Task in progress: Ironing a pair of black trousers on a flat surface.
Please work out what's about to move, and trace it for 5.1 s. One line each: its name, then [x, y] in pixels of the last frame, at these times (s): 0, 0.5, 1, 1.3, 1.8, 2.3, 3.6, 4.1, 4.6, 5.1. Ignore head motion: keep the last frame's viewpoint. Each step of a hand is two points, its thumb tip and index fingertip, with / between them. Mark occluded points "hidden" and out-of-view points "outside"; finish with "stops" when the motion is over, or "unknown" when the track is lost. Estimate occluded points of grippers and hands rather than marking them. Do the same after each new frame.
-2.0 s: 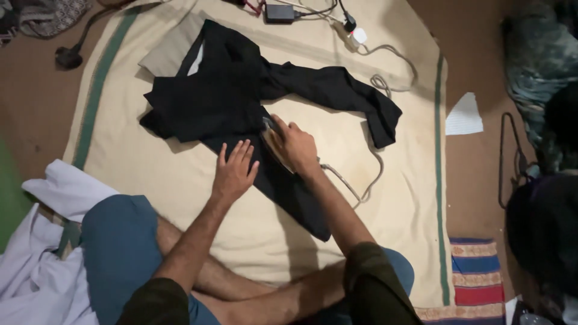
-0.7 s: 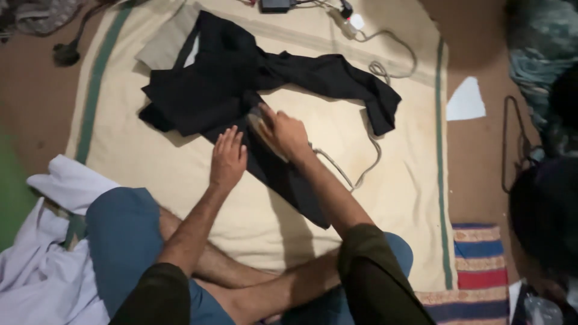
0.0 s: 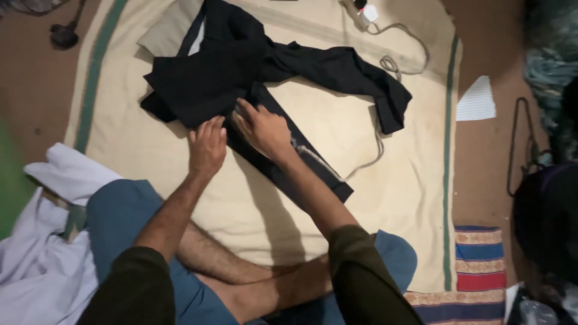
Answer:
grey corded iron: [255, 135] [291, 178] [249, 146] [257, 162] [304, 176] [276, 147] [345, 203] [361, 202] [331, 191] [271, 123]
left hand: [224, 133]/[222, 121] [222, 140]/[221, 122] [220, 140]/[220, 121] [223, 139]/[221, 122] [247, 155]/[248, 135] [247, 157]/[247, 136] [251, 159]/[252, 139] [250, 159]/[251, 139] [248, 159]/[248, 137] [244, 152]/[237, 127]
right hand: [236, 119]/[240, 98] [289, 169]/[287, 153] [234, 129]/[238, 114] [249, 153]/[249, 136] [300, 164]/[303, 150] [267, 137]/[285, 138] [341, 223]/[347, 205] [354, 220]/[356, 202] [325, 177]/[340, 185] [261, 94]/[276, 98]

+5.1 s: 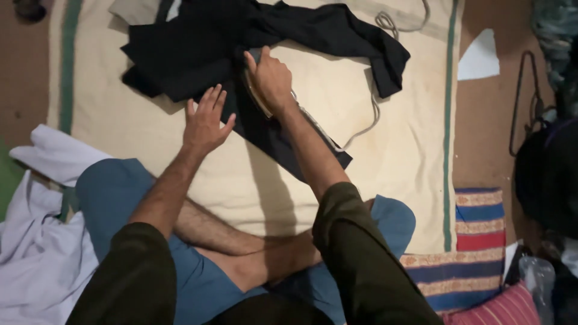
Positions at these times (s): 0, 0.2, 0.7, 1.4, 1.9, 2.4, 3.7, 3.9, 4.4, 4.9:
grey corded iron: [260, 85] [260, 112] [244, 98] [263, 109] [285, 148] [275, 101] [312, 141] [334, 161] [318, 129] [355, 167]
left hand: [234, 118]/[224, 92] [224, 105]/[214, 84] [216, 99]/[209, 83] [211, 99]/[203, 75] [215, 100]/[207, 80] [214, 100]/[208, 82] [269, 115]/[268, 95] [277, 120]/[274, 100] [275, 113]/[273, 95] [269, 115]/[266, 96]
right hand: [247, 53]/[263, 57] [248, 97]/[263, 94] [227, 70]/[245, 80] [246, 83]/[264, 90] [273, 137]/[289, 134] [263, 73]/[279, 82] [290, 123]/[304, 123] [318, 157]/[328, 150] [299, 104]/[313, 110] [342, 170]/[349, 160]

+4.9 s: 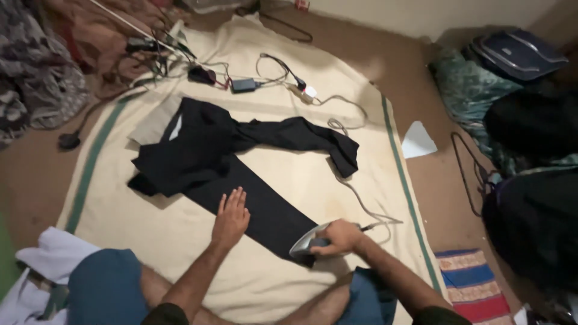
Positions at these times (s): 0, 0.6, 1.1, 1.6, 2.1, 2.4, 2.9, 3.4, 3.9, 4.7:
black trousers: [220, 158] [220, 158] [230, 164] [239, 167] [235, 173] [242, 177] [240, 173] stops
grey corded iron: [317, 242] [355, 206] [355, 206] [355, 206] [355, 206] [355, 206] [355, 206] [351, 202] [316, 208] [269, 215]
left hand: [246, 209]/[243, 194] [260, 244]/[265, 230] [327, 253]/[327, 247] [268, 233]/[274, 233] [200, 212]/[191, 223] [212, 229]/[198, 240] [280, 210]/[272, 184] [276, 209]/[265, 182] [263, 205]/[257, 181] [241, 213]/[235, 194]
right hand: [315, 252]/[323, 242] [295, 212]/[301, 201] [372, 238]/[368, 235] [390, 265]/[403, 257] [423, 274]/[425, 260] [418, 280]/[417, 270] [351, 256]/[355, 235] [352, 194]/[360, 179] [313, 201]/[312, 187] [266, 208]/[266, 193]

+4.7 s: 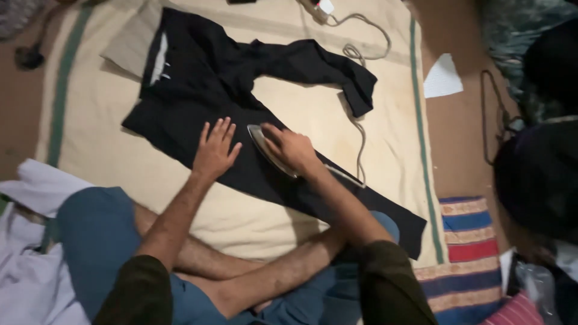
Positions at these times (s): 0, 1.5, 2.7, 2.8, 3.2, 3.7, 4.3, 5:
black trousers: [235, 104] [235, 104] [223, 92] [223, 87] [225, 103] stops
grey corded iron: [273, 150] [273, 148] [223, 128] [212, 117] [204, 116] [236, 159] [181, 132] [203, 146]
left hand: [239, 145]/[232, 124] [231, 143]/[226, 128] [168, 81]/[164, 70] [164, 75]/[163, 65] [141, 113]/[101, 122] [148, 126]/[128, 126] [159, 124]/[105, 121] [159, 131]/[107, 123]
right hand: [268, 141]/[267, 124] [264, 140]/[280, 136] [213, 116]/[232, 114] [194, 105]/[214, 103] [187, 101]/[209, 100] [228, 150]/[246, 146] [162, 122]/[185, 117] [186, 139]/[206, 132]

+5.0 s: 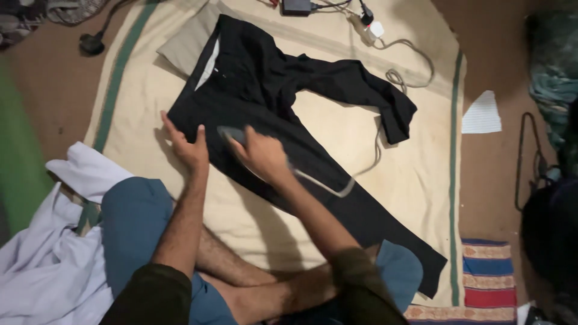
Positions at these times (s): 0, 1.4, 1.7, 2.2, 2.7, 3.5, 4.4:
grey corded iron: [247, 151] [294, 147] [260, 122] [327, 185] [286, 167] [331, 174] [404, 206]
left hand: [202, 128]/[158, 114] [273, 155]/[266, 131] [267, 151]/[261, 130] [265, 152]/[257, 133] [257, 144]/[254, 127] [267, 149]/[261, 131] [265, 155]/[260, 135]
right hand: [232, 141]/[250, 137] [286, 134]/[301, 134] [248, 104]/[264, 108] [323, 178]/[336, 177] [273, 159]/[288, 156] [326, 160]/[339, 162] [398, 194]/[406, 192]

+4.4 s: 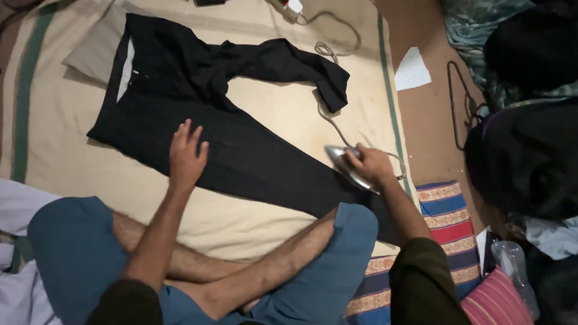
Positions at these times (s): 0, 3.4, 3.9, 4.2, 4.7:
black trousers: [212, 113] [189, 59] [193, 74] [187, 76] [196, 59]
grey corded iron: [353, 169] [369, 150] stops
left hand: [210, 148]/[200, 128] [217, 140]/[205, 134] [219, 146]/[218, 141] [210, 143]/[206, 138] [202, 76]/[186, 59]
right hand: [346, 158]/[354, 156] [314, 253]/[323, 249] [266, 141]/[279, 138] [270, 127]/[276, 129] [270, 61]/[273, 54]

